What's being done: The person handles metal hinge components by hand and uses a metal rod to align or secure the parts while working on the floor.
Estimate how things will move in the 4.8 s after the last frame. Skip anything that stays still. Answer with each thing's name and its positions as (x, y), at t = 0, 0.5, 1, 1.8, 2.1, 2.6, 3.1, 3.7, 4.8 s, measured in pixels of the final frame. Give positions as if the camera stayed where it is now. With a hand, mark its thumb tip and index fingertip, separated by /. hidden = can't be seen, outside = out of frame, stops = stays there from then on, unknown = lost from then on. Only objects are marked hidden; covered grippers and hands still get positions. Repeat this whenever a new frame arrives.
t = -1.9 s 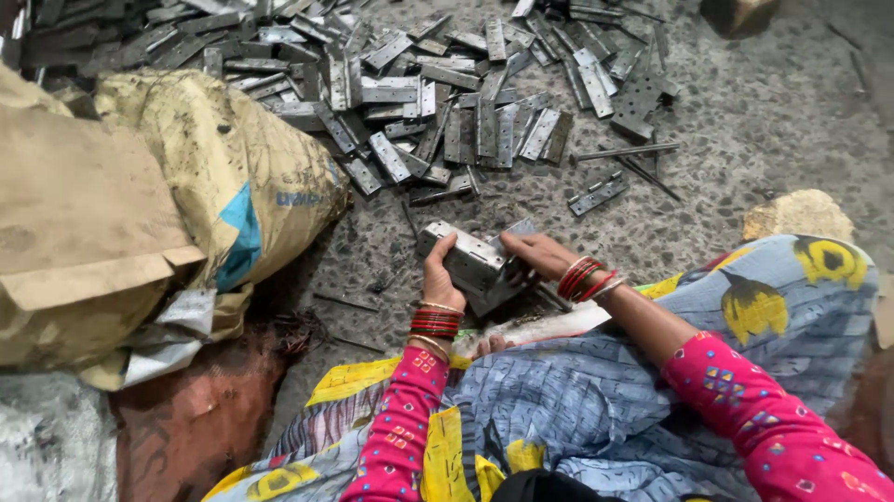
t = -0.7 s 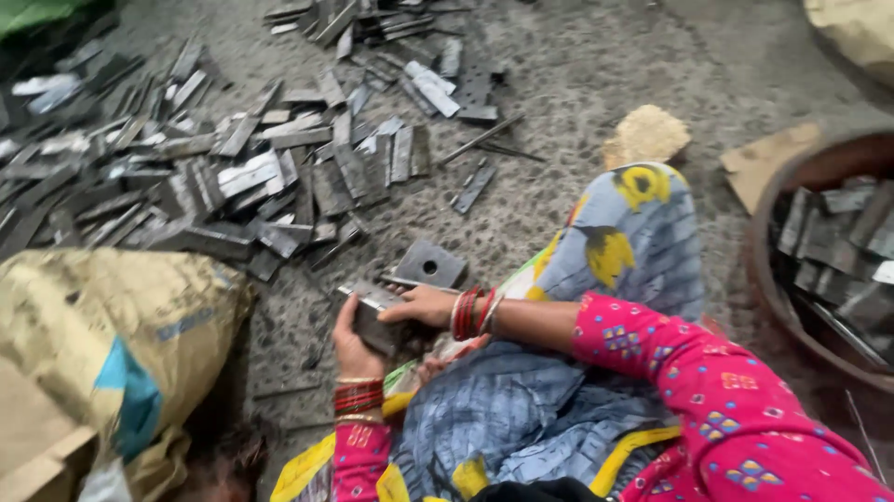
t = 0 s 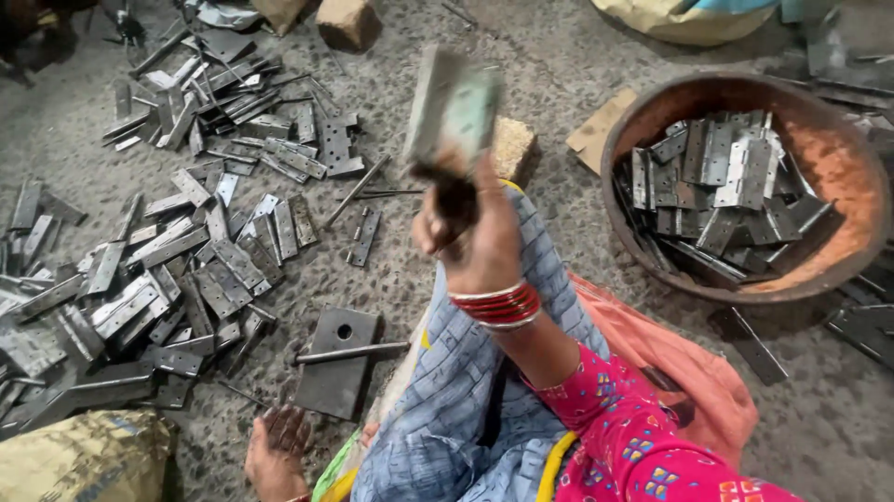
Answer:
thick metal rod: (352, 353) (352, 353) (331, 357) (304, 364) (306, 363) (347, 354) stops
tan stone: (511, 146) (511, 146) (511, 146) (511, 146) (511, 146) (511, 146) (511, 146) (490, 157) (493, 151)
left hand: (255, 423)/(274, 410) (277, 418)/(281, 411) (228, 454)/(231, 445) (214, 433)/(214, 425) (218, 429)/(216, 422) (240, 433)/(236, 429) (272, 424)/(262, 420) (420, 277)/(419, 271) (456, 289)/(450, 264)
right hand: (489, 162)/(435, 174) (350, 268)/(328, 261) (207, 429)/(211, 412) (303, 410)/(310, 391) (306, 414)/(312, 394) (242, 254)/(255, 237) (467, 99)/(497, 80) (476, 117)/(499, 109) (474, 120)/(494, 110)

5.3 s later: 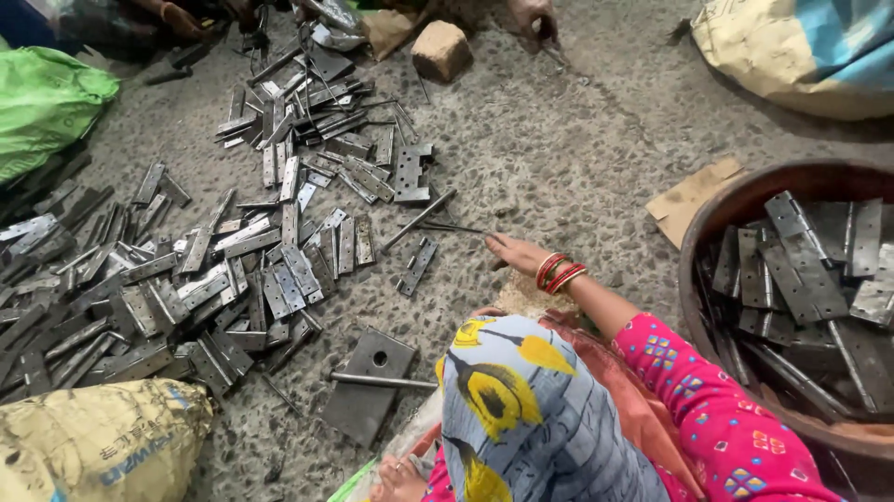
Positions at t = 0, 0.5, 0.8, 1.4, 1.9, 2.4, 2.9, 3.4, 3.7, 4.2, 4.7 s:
steel hinge: (292, 344) (292, 344) (292, 344) (292, 344) (292, 344) (292, 344) (293, 355) (358, 349) (299, 405) (299, 406) (270, 431)
steel hinge: hidden hidden hidden hidden hidden hidden hidden (265, 352) (265, 352) (265, 352) (285, 337)
left hand: (452, 415)/(442, 387) (503, 322)/(492, 299) (511, 292)/(497, 272) (401, 331)/(383, 317) (239, 440)/(227, 434) (222, 437)/(218, 434) (229, 431)/(224, 428) (274, 404)/(274, 399) (276, 404)/(284, 398) (264, 411)/(271, 400) (248, 419)/(257, 409)
right hand: (486, 244)/(492, 232) (528, 234)/(515, 242) (547, 258)/(525, 268) (563, 199)/(541, 225) (341, 249)/(346, 244) (322, 345)/(319, 327) (314, 361)/(309, 341) (361, 360)/(377, 353) (314, 415)/(325, 401) (300, 391)/(309, 393) (300, 345)/(313, 331)

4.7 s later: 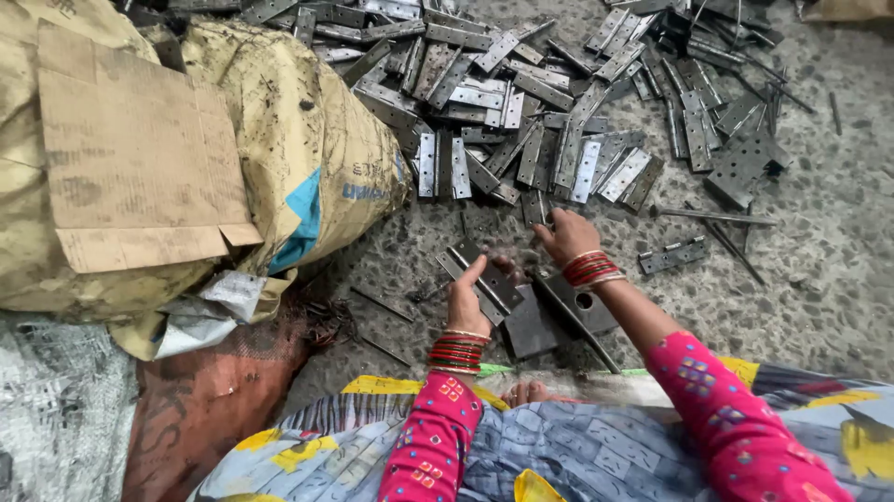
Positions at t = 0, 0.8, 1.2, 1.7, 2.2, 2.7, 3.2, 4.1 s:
steel hinge: (536, 209) (533, 289) (509, 278) (514, 262) (474, 278) (464, 276) (482, 288) (479, 286)
steel hinge: (490, 181) (490, 181) (490, 181) (490, 181) (491, 187) (500, 204) (520, 286) (486, 280)
left hand: (481, 256)/(494, 254) (500, 265)/(494, 265) (496, 261)/(492, 263) (484, 259)/(486, 256) (480, 263)/(488, 260) (474, 260)/(477, 259) (499, 267)/(494, 274) (491, 265)/(497, 263)
right hand: (533, 226)/(550, 224) (536, 280)/(534, 284) (538, 289)/(526, 282) (541, 276)/(528, 273) (507, 215)/(527, 202) (496, 218)/(511, 221) (536, 312)/(547, 301) (540, 237)/(550, 249)

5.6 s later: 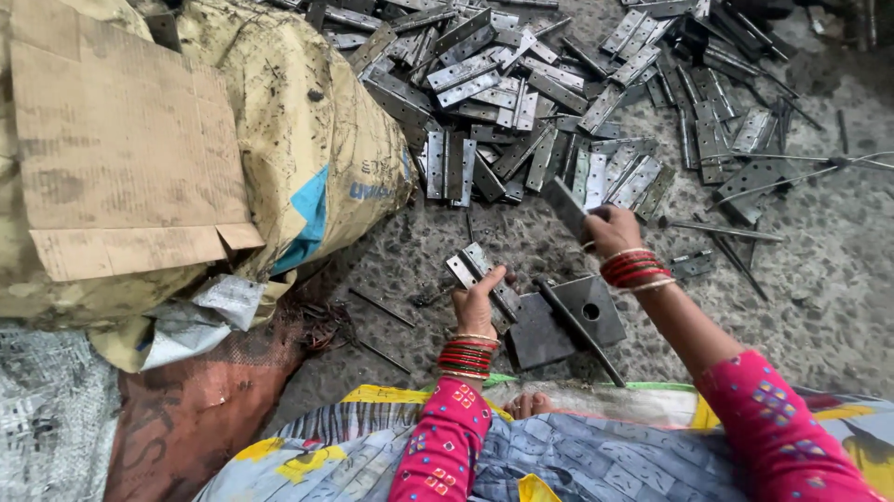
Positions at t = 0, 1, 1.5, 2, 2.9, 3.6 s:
thick metal rod: (580, 332) (580, 332) (580, 332) (580, 332) (580, 330) (578, 259)
steel hinge: (481, 286) (488, 289) (489, 289) (491, 286) (501, 297) (543, 308)
steel hinge: (483, 283) (491, 286) (490, 286) (493, 285) (502, 295) (545, 307)
steel hinge: (485, 282) (492, 284) (491, 285) (495, 282) (505, 296) (550, 310)
steel hinge: (567, 209) (524, 263) (494, 282) (496, 280) (506, 293) (549, 307)
steel hinge: (594, 180) (594, 180) (594, 180) (591, 173) (506, 293) (552, 308)
left hand: (500, 270)/(496, 265) (477, 259)/(498, 261) (444, 258)/(490, 251) (454, 255)/(490, 256) (512, 278)/(513, 271) (565, 314)/(546, 287)
right hand: (586, 221)/(583, 223) (550, 287)/(545, 286) (566, 244)/(577, 246) (572, 200)/(590, 201) (573, 318)/(578, 295) (606, 297)/(617, 302)

